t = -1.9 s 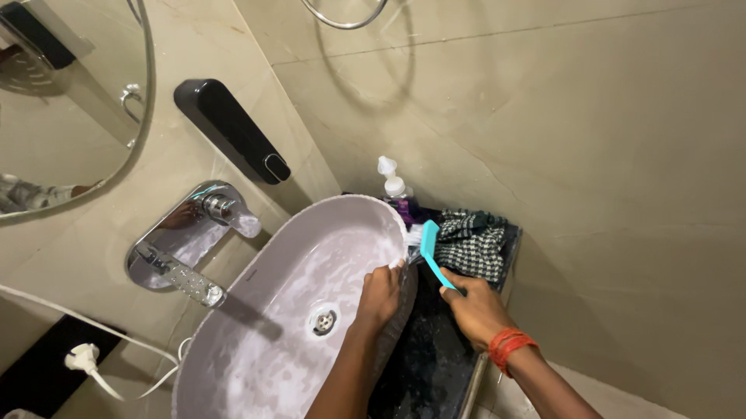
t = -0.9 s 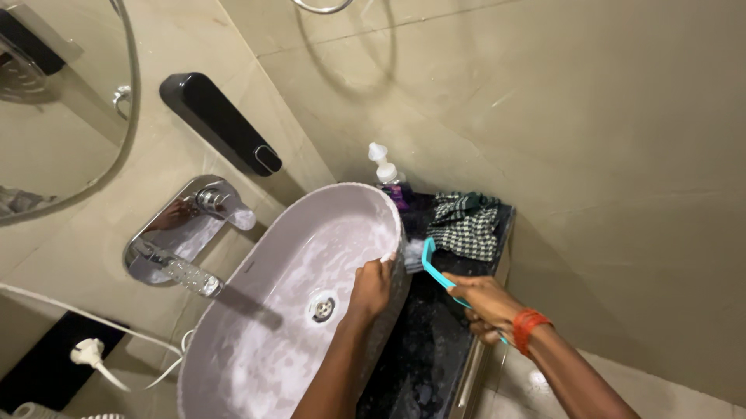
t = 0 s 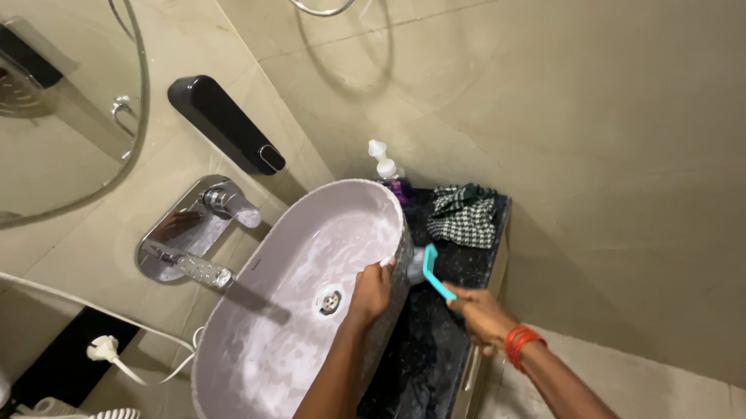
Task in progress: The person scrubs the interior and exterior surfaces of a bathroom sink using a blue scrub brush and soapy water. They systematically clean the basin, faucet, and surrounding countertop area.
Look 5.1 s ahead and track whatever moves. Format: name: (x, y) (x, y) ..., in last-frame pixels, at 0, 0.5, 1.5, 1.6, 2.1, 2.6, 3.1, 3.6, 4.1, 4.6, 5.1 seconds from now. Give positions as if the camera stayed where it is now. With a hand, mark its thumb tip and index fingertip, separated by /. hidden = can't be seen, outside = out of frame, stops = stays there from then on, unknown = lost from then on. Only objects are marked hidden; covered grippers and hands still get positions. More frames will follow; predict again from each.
turquoise scrub brush: (431, 277) (425, 282) (423, 313) (416, 308) (406, 323) (398, 335) (394, 355) (395, 375) (401, 378) (390, 393) (387, 409)
left hand: (387, 262)/(386, 275) (384, 265)/(379, 281) (379, 290)/(375, 305) (376, 294)/(372, 309) (372, 301)/(368, 318) (374, 309)/(371, 323) (369, 317)/(369, 329) (364, 332)/(362, 347) (361, 341)/(357, 355) (359, 345)/(356, 357) (360, 350)/(360, 360)
right hand: (450, 301)/(445, 282) (443, 308)/(438, 288) (433, 344)/(434, 318) (431, 344)/(431, 316) (420, 362)/(420, 331) (415, 383)/(418, 349) (409, 410)/(416, 371) outside/(412, 388) outside/(417, 387) outside/(407, 407) outside/(394, 400)

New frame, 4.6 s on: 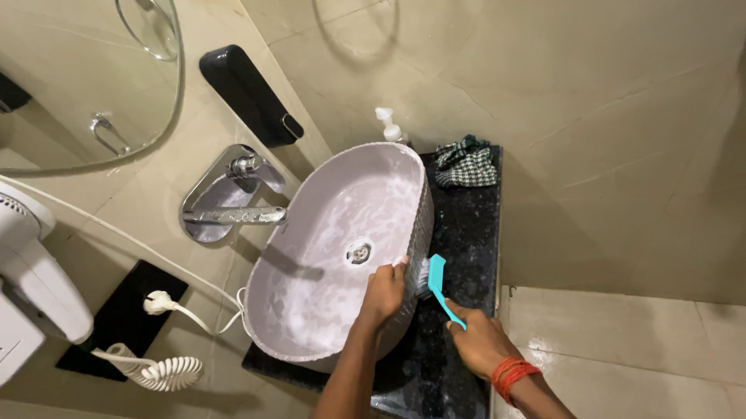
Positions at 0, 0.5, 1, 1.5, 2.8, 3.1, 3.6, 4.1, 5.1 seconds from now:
turquoise scrub brush: (437, 292) (441, 294) (443, 307) (439, 316) (428, 318) (424, 334) (411, 342) (412, 357) (408, 361)
left hand: (403, 260)/(398, 279) (404, 265)/(400, 283) (403, 275)/(395, 296) (397, 288)/(402, 277) (403, 275)/(394, 294) (401, 284)/(390, 305) (390, 294)/(381, 315) (387, 293)/(382, 319) (374, 288)/(392, 307)
right hand: (455, 326)/(452, 302) (447, 317)/(444, 289) (454, 335)/(452, 309) (451, 347)/(448, 323) (436, 361)/(436, 328) (428, 375)/(433, 340) (413, 395)/(423, 357) (409, 401)/(420, 364) (404, 409)/(419, 371)

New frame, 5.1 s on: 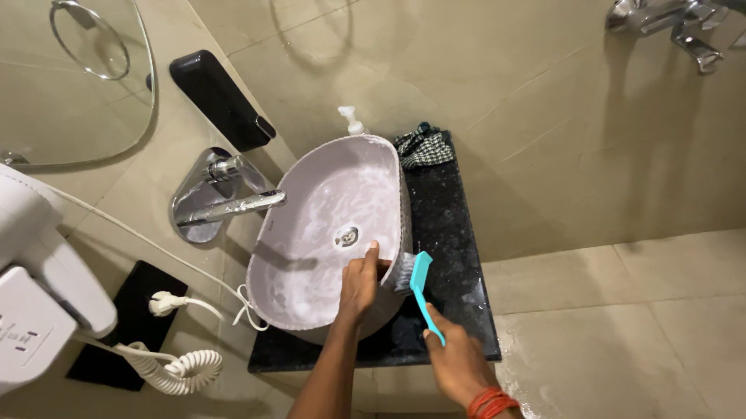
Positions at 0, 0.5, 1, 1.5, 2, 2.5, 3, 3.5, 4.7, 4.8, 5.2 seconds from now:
turquoise scrub brush: (418, 294) (414, 275) (406, 281) (409, 276) (410, 293) (412, 299) (410, 304) (411, 298) (409, 282) (410, 285) (408, 304)
left hand: (373, 244)/(389, 264) (366, 238)/(393, 255) stops
right hand: (426, 332)/(429, 303) (430, 321)/(433, 294) (423, 322)/(420, 293) (419, 314)/(423, 291) (417, 329)/(421, 299) (419, 336)/(424, 308) (417, 341)/(421, 317) (413, 335)/(419, 308) (416, 322)/(420, 293) (413, 321)/(419, 291) (406, 340)/(416, 310)

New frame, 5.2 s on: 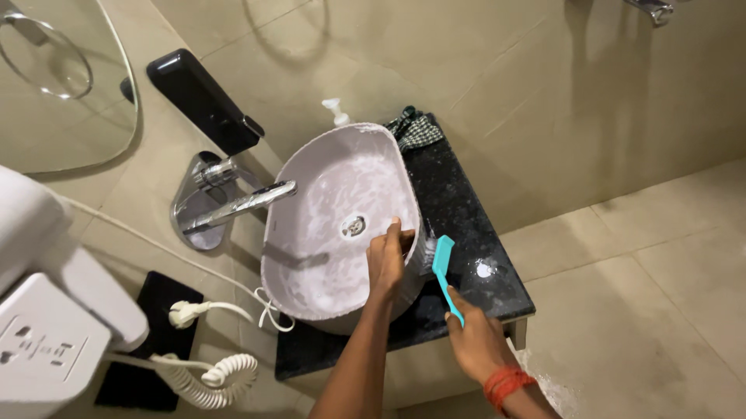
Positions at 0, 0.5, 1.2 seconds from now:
turquoise scrub brush: (442, 278) (447, 278) (456, 269)
left hand: (393, 220)/(411, 233) (402, 238)/(410, 250) (405, 274)/(401, 268)
right hand: (447, 312)/(449, 283) (463, 315)/(463, 289) (486, 301)/(467, 270)

